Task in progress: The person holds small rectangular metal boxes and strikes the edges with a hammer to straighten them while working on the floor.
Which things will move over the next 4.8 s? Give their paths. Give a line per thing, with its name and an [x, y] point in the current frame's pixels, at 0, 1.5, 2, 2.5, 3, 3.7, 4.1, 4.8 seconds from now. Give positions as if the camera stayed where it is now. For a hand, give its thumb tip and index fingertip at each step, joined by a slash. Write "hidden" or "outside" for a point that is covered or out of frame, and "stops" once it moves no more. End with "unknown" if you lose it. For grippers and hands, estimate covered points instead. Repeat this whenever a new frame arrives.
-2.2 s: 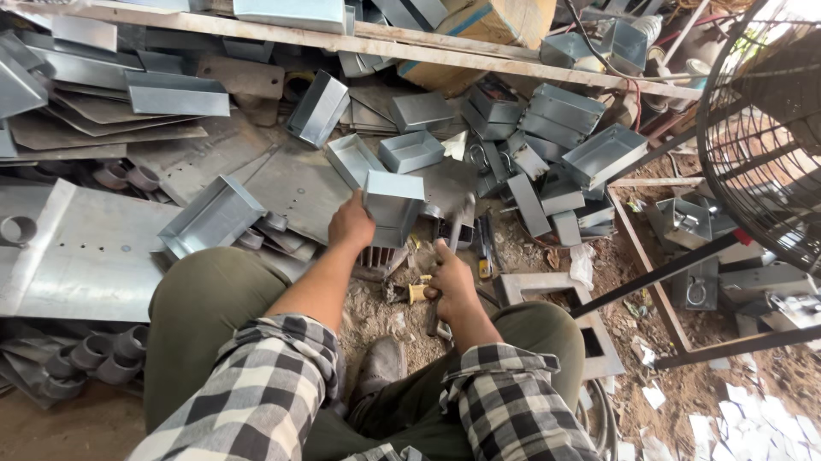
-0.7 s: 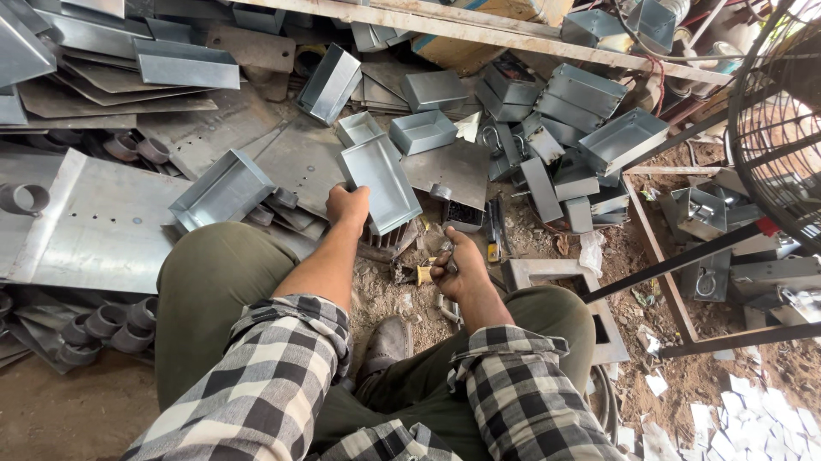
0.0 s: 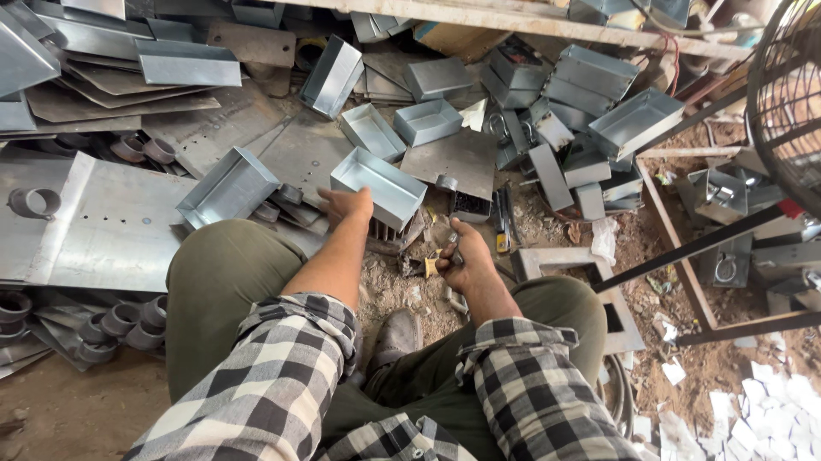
ball-peen hammer: [457, 248] [445, 246] [427, 235] [426, 230] [415, 234] [426, 234] [408, 242] [456, 233]
left hand: [364, 194]/[315, 190] [385, 179]/[420, 162] [379, 186]/[403, 160] [382, 186]/[400, 158] [380, 188]/[400, 158] [379, 187]/[400, 157] [380, 187]/[400, 159] [377, 167]/[402, 144]
right hand: [456, 220]/[452, 230] [451, 238]/[439, 249] [428, 236]/[424, 258] [426, 233]/[420, 249] [415, 235]/[415, 251] [424, 240]/[414, 253] [407, 236]/[408, 253] [461, 224]/[440, 247]

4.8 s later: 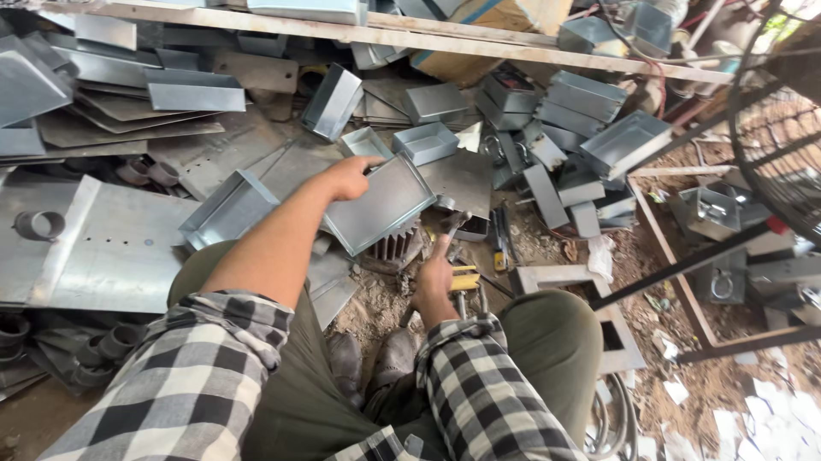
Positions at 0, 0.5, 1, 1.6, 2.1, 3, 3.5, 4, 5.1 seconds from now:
rectangular sheet-metal box: [378, 205] [377, 202] [368, 214] [357, 188] [345, 198] [361, 206] stops
ball-peen hammer: [443, 247] [431, 260] [406, 273] [408, 268] [416, 256] [414, 239] [438, 197] [442, 211] [440, 211]
left hand: [362, 185]/[386, 162] [365, 187]/[389, 163] [357, 192]/[383, 173] [352, 176]/[383, 169] [342, 184]/[370, 172] [364, 206]/[383, 181] [361, 211]/[392, 188] [362, 209]/[386, 186] [361, 210]/[385, 185]
right hand: [447, 238]/[427, 262] [437, 241]/[414, 258] [397, 262]/[397, 276] [396, 261]/[397, 275] [409, 255]/[408, 272] [419, 221]/[405, 241] [435, 178]/[436, 207] [440, 200]/[437, 227] [438, 202]/[434, 218]

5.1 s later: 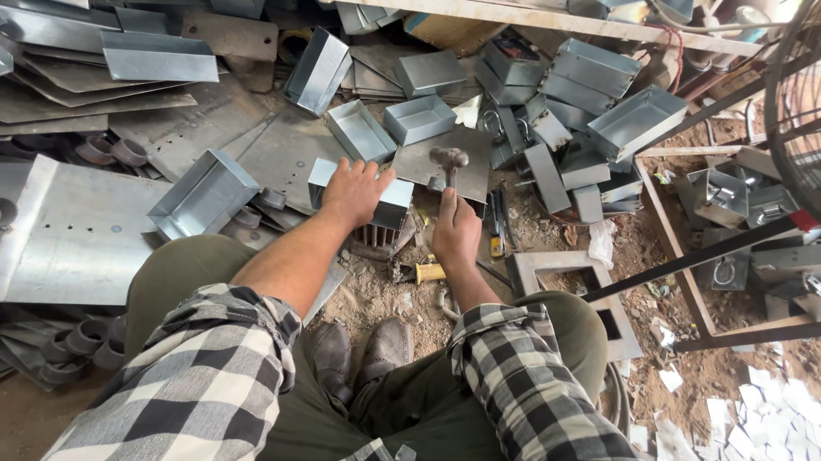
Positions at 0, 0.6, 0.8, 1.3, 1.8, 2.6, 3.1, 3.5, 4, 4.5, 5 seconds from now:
rectangular sheet-metal box: [361, 193] [355, 195] [355, 192] [353, 195] [355, 191] [358, 188] [358, 197] [396, 180] [427, 172] [387, 169] [379, 172]
ball-peen hammer: [450, 199] [431, 215] [421, 227] [429, 207] [439, 206] [452, 196] [442, 197] [453, 206] [465, 202] [464, 185] [453, 173]
left hand: [363, 194]/[389, 167] [360, 201]/[385, 170] [359, 198]/[383, 167] [356, 201]/[382, 166] [358, 196]/[383, 165] [375, 184]/[392, 172] [368, 181]/[386, 168] [394, 151]/[399, 142] [411, 162]/[403, 121] [408, 188]/[396, 127] [398, 192]/[383, 132]
right hand: [448, 189]/[442, 205] [428, 201]/[430, 226] [424, 210]/[424, 242] [426, 204]/[420, 231] [439, 194]/[435, 222] [451, 191]/[442, 215] [440, 187]/[436, 211] [444, 177]/[444, 188] [420, 189]/[458, 187] [444, 178]/[450, 192] [445, 173]/[440, 192]

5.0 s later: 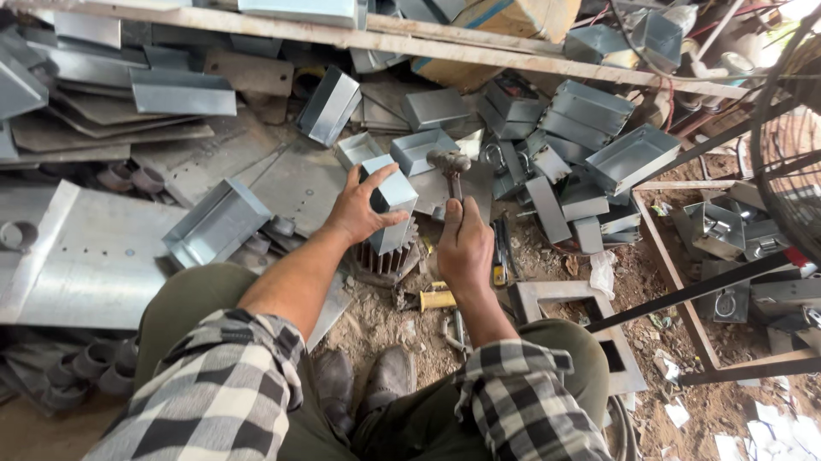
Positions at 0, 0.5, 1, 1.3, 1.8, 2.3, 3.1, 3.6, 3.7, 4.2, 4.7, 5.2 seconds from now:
rectangular sheet-metal box: [387, 202] [389, 200] [391, 197] [391, 195] [388, 193] [390, 189] [387, 190] [383, 189] [379, 178] [395, 171] [401, 165] [390, 204]
ball-peen hammer: [459, 205] [439, 223] [430, 219] [426, 217] [422, 218] [428, 219] [451, 206] [456, 234] [455, 239] [452, 228] [454, 229] [479, 203]
left hand: [406, 222]/[393, 165] [408, 221]/[397, 162] [408, 219]/[396, 162] [409, 217]/[398, 160] [408, 210]/[399, 151] [409, 210]/[400, 154] [402, 213]/[394, 157] [402, 175]/[369, 121] [382, 143]/[343, 113] [351, 123]/[374, 152] [386, 132]/[367, 130] [405, 232]/[396, 170]
right hand: [452, 205]/[446, 223] [435, 213]/[441, 228] [427, 216]/[435, 231] [424, 213]/[433, 227] [416, 213]/[427, 229] [429, 211]/[436, 232] [445, 210]/[441, 220] [435, 212]/[441, 222] [427, 214]/[439, 224] [402, 222]/[447, 203] [410, 226]/[447, 209] [477, 198]/[462, 216]

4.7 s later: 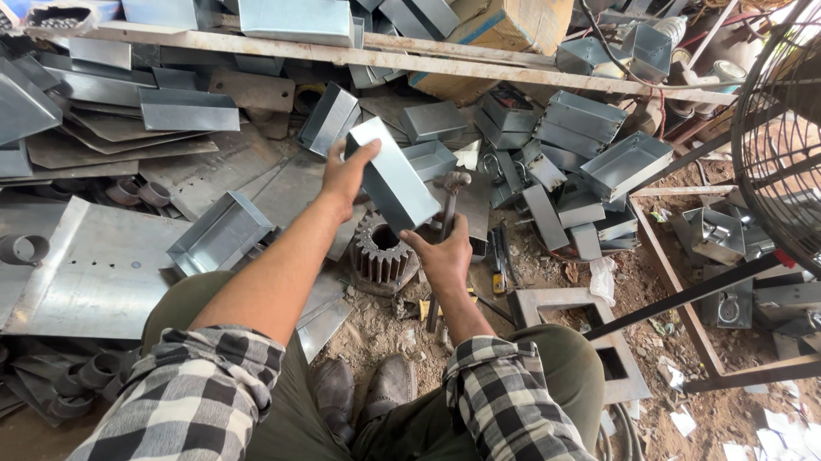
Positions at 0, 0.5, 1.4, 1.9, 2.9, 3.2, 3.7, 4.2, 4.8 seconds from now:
rectangular sheet-metal box: [393, 175] [384, 214] [387, 215] [388, 212] [388, 208] [391, 205] [375, 200] [391, 212] [391, 243]
ball-peen hammer: [445, 236] [466, 209] [440, 233] [433, 227] [432, 227] [440, 221] [453, 250] [441, 243] [442, 244]
left hand: [377, 144]/[361, 143] [399, 239]/[390, 181] [400, 240]/[390, 184] [402, 235]/[394, 179] [403, 227]/[397, 173] [404, 227]/[399, 173] [371, 175]/[337, 153] [362, 174]/[374, 205] [390, 232]/[409, 204]
right hand: [402, 233]/[438, 217] [463, 204]/[451, 222] [442, 227]/[439, 251] [428, 220]/[430, 236] [427, 223]/[434, 240] [437, 216]/[441, 232] [423, 232]/[437, 238] [405, 244]/[435, 232] [404, 242]/[436, 236]

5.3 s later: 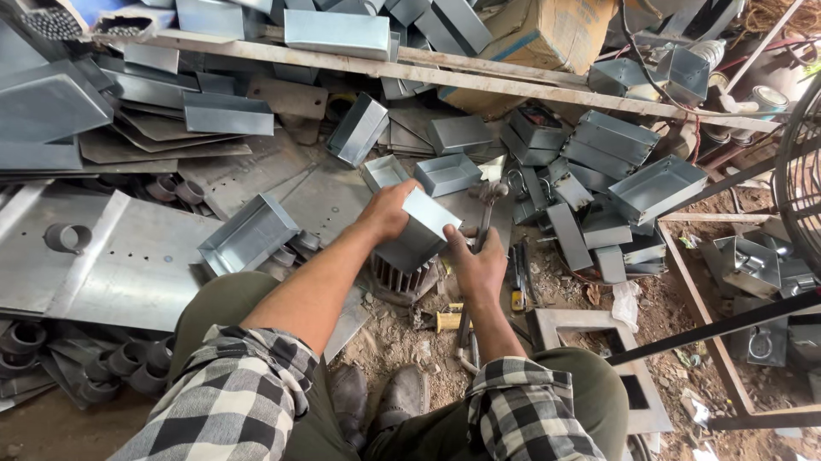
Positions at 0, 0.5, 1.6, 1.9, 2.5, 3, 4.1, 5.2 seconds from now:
rectangular sheet-metal box: [414, 230] [376, 226] [377, 234] [383, 230] [373, 227] [375, 234] [389, 226] [389, 223]
ball-peen hammer: [478, 243] [472, 246] [453, 247] [446, 260] [443, 261] [446, 266] [451, 252] [451, 245]
left hand: [410, 206]/[421, 196] [403, 240]/[422, 225] [404, 232]/[412, 227] [411, 230]/[420, 226] [379, 224]/[389, 216] [397, 224]/[394, 221] [404, 226]/[415, 213] [405, 222]/[415, 213]
right hand: [440, 230]/[466, 239] [472, 225]/[463, 248] [450, 237]/[446, 254] [440, 257]/[444, 254] [445, 244]/[441, 268] [442, 272]/[440, 252] [447, 242]/[451, 260] [447, 239]/[447, 261]

